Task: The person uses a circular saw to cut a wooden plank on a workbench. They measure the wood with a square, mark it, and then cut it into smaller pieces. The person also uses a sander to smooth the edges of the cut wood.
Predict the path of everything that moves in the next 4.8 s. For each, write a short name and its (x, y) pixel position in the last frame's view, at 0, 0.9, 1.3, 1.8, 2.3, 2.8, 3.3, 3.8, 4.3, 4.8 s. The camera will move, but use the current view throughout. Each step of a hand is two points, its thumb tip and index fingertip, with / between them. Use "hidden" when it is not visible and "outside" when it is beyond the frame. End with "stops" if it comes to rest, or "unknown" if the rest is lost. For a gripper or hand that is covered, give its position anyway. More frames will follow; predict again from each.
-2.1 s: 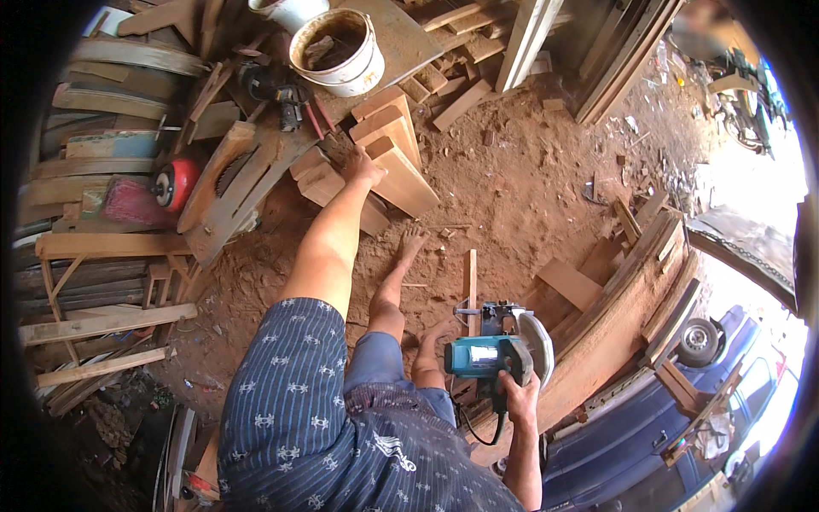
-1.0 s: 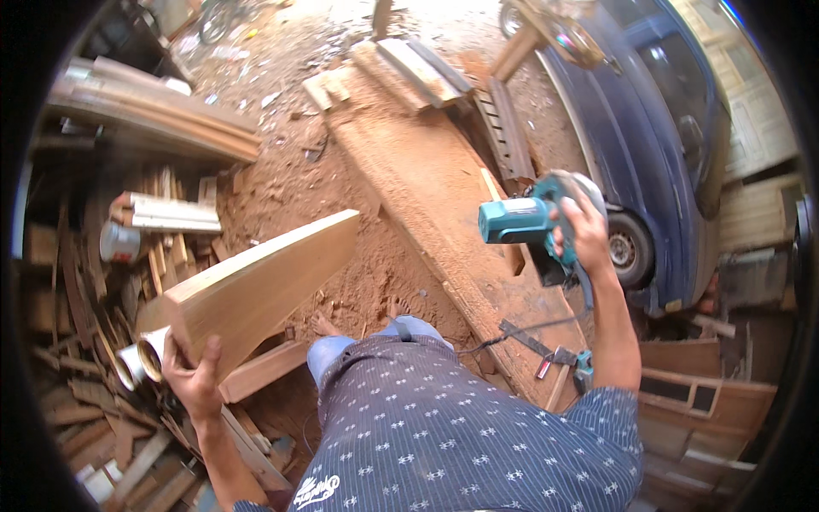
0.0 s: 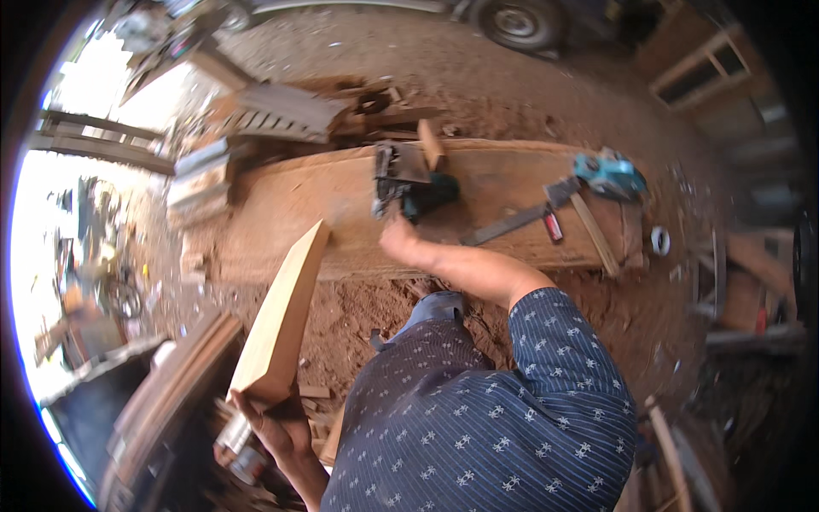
light wooden plank: (282, 314) (264, 304) (237, 327) (238, 355) (237, 372) (242, 378) (243, 350) (243, 342) (230, 344) (204, 356)
metal try square with red handle: (518, 221) (498, 232) (567, 194) (259, 298) (262, 295) (267, 291) (323, 237) (306, 238) (317, 231) (268, 237)
left hand: (229, 394)/(247, 365) (201, 372)/(224, 343) (182, 370)/(203, 343) (210, 385)/(230, 357) (215, 380)/(233, 357) (224, 387)/(237, 358) (208, 390)/(227, 363) (185, 391)/(202, 359) (188, 367)/(203, 345) (226, 380)/(178, 337)
right hand: (393, 242)/(393, 235) (530, 238)/(531, 240) (568, 256)/(567, 247) (295, 342)/(295, 328) (298, 340)/(300, 328) (306, 339)/(307, 327) (351, 271)/(354, 264) (332, 263)/(337, 255) (336, 257)/(339, 255) (350, 294)/(354, 311)

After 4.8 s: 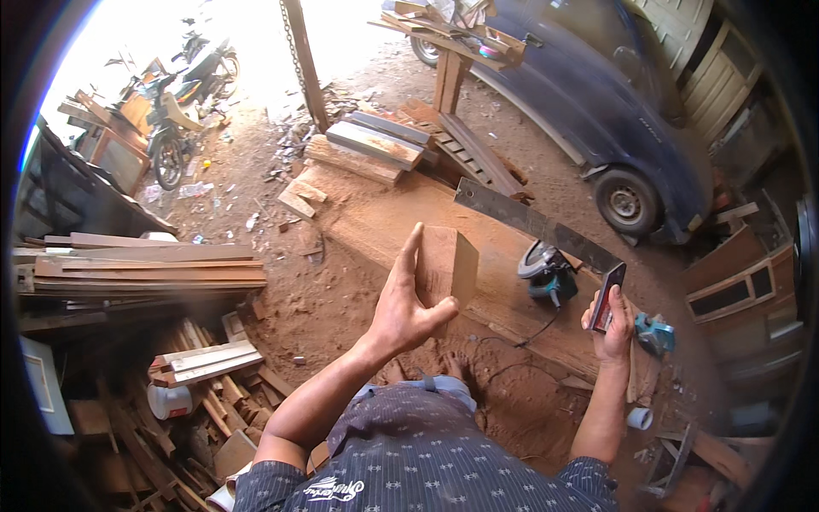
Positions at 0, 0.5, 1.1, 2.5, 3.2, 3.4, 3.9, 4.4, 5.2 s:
light wooden plank: (444, 265) (465, 287) (468, 285) (499, 226) (498, 227) (497, 229) (497, 232) (430, 223) (417, 246)
metal try square with red handle: (550, 232) (585, 257) (578, 267) (577, 286) (573, 293) (574, 297) (571, 301) (623, 324) (637, 289)
left hand: (447, 303)/(413, 227) (469, 329)/(452, 245) (471, 323)/(459, 242) (506, 287)/(469, 252) (506, 288)/(465, 270) (504, 289)/(464, 273) (501, 290)/(463, 272) (423, 230)/(389, 219) (267, 216)/(278, 213)
right hand: (620, 287)/(603, 302) (655, 311)/(640, 317) (653, 318)/(639, 326) (647, 340)/(633, 349) (645, 347)/(632, 358) (643, 350)/(631, 360) (641, 353)/(629, 358) (626, 351)/(619, 351) (521, 277)/(508, 269)

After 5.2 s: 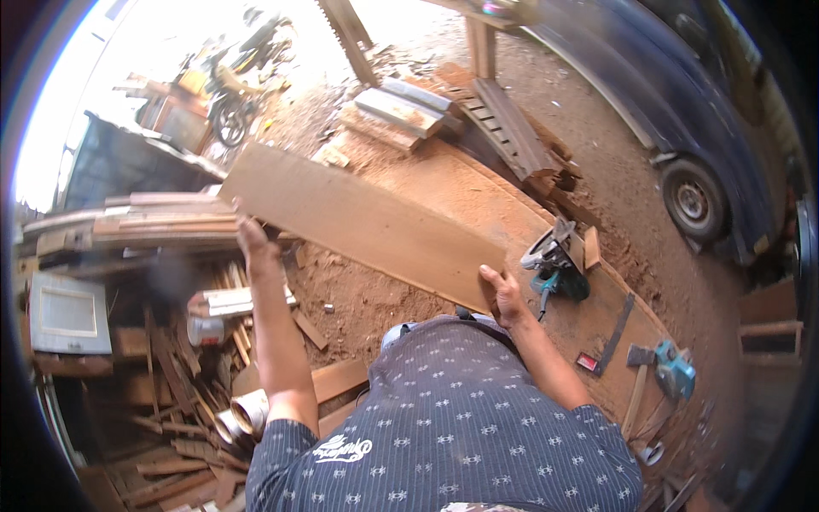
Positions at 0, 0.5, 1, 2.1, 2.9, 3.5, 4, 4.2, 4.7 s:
light wooden plank: (365, 224) (443, 237) (390, 207) (420, 195) (385, 205) (434, 222) (529, 252) (541, 250) (533, 244)
metal try square with red handle: (613, 339) (613, 339) (613, 339) (613, 339) (613, 339) (615, 328) (630, 303) (645, 257) (573, 254)
left hand: (236, 199)/(258, 192) (437, 250)/(449, 257) (350, 223)/(372, 214) (474, 239)/(439, 204) (389, 238)/(360, 195) (406, 256)/(368, 221) (509, 284)/(479, 206) (524, 275)/(496, 205) (519, 264)/(485, 203)
right hand: (489, 268)/(485, 255) (496, 267)/(505, 257) (426, 201)/(420, 187) (484, 225)/(464, 241) (440, 226)/(447, 217) (607, 339)/(621, 340) (620, 333)/(623, 330) (645, 301)/(641, 300) (614, 282)/(618, 281)

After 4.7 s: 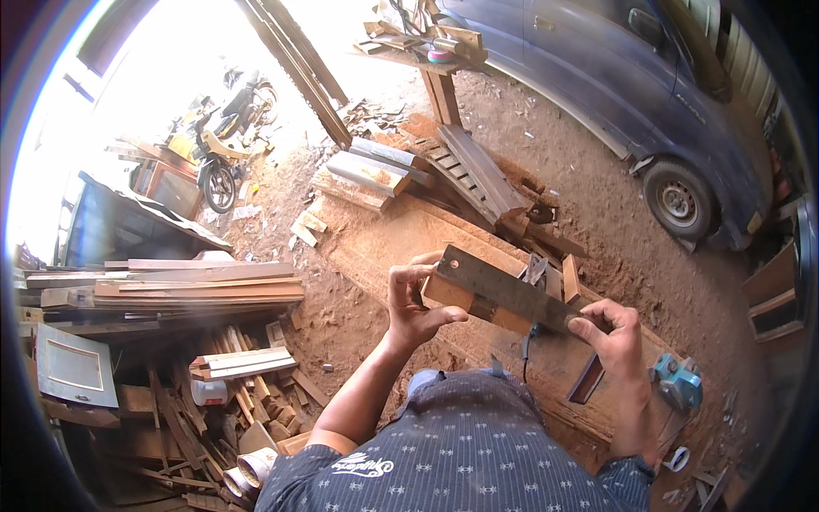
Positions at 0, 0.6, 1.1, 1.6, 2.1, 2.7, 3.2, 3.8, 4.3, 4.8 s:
light wooden plank: (477, 302) (486, 303) (480, 298) (371, 292) (340, 289) (380, 300) (376, 288) (367, 284) stops
teal circular saw: (544, 288) (544, 288) (544, 288) (544, 288) (544, 288) (544, 288) (544, 288) (544, 288) (563, 278) (480, 344)
metal try square with red handle: (527, 302) (527, 299) (538, 288) (612, 367) stops
left hand: (464, 323)/(425, 269) (460, 321)/(419, 271) (451, 327)/(404, 271) (339, 310)/(326, 299) (258, 289)/(276, 269) (330, 285)/(347, 282) (378, 312)/(380, 315) (379, 315)/(384, 320) (365, 360)/(368, 364) (393, 342)/(403, 346)
right hand: (574, 324)/(581, 320) (576, 320)/(583, 315) (587, 320)/(591, 318) (643, 369)/(647, 370) (506, 352)/(518, 335) (464, 339)/(475, 321) (433, 308)/(442, 308) (488, 345)/(496, 339) (551, 311)/(553, 302) (480, 361)/(483, 346)

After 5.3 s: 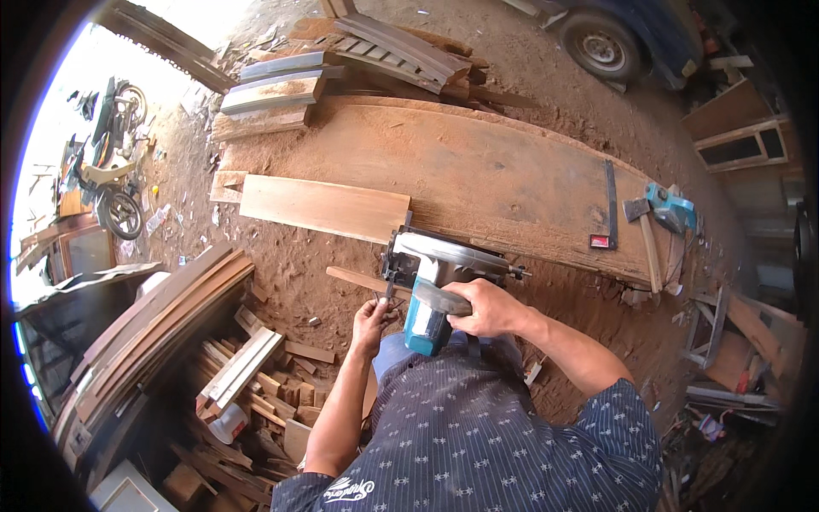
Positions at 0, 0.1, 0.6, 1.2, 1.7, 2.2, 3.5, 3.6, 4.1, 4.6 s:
teal circular saw: (439, 279) (439, 279) (449, 251) (440, 237) (428, 235) (413, 229) (375, 222) (370, 219) (348, 218) (331, 215)
left hand: (383, 300)/(387, 303) (390, 302)/(391, 302) (403, 273)/(401, 271) (399, 258)/(397, 258) (386, 254)/(386, 256) (372, 241)/(342, 240) (339, 232)/(312, 221) (335, 231)/(309, 221) (320, 229)/(296, 220) (308, 227)/(285, 219)
right hand: (453, 321)/(442, 296) (456, 315)/(445, 292) (465, 279)/(459, 262) (456, 262)/(450, 243) (441, 262)/(439, 245) (422, 260)/(420, 243) (368, 255)/(366, 242) (361, 254)/(361, 240) (342, 249)/(342, 237) (320, 247)/(324, 235)

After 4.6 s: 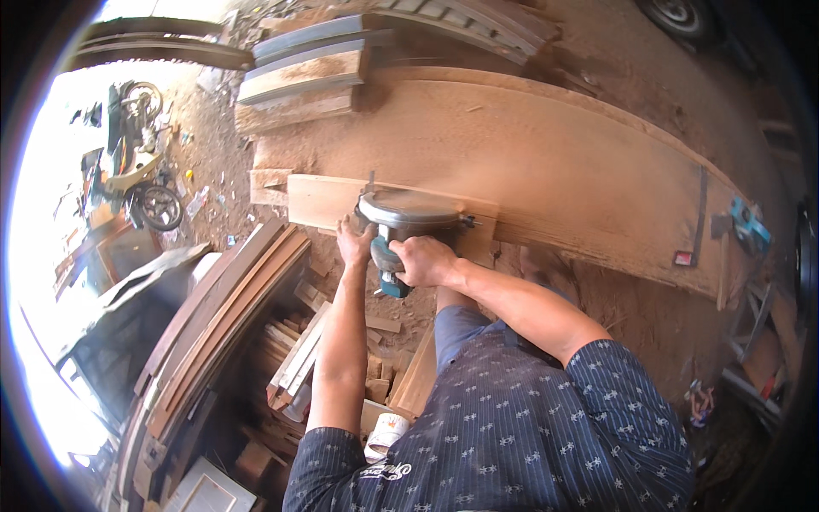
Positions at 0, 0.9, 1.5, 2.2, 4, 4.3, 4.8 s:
teal circular saw: (406, 230) (356, 220) (325, 214) (301, 210) (695, 160) (661, 192) (657, 180)
left hand: (373, 226)/(345, 216) (339, 218)/(318, 208) (315, 215)/(295, 207) (293, 213)/(286, 208) (465, 222)/(444, 197) (465, 222)/(445, 196) (423, 246)/(411, 233)
right hand: (398, 273)/(400, 255) (354, 260)/(354, 243) (322, 255)/(323, 238) (289, 251)/(296, 235) (649, 181)/(652, 164) (626, 218)/(627, 218) (620, 226)/(623, 224)

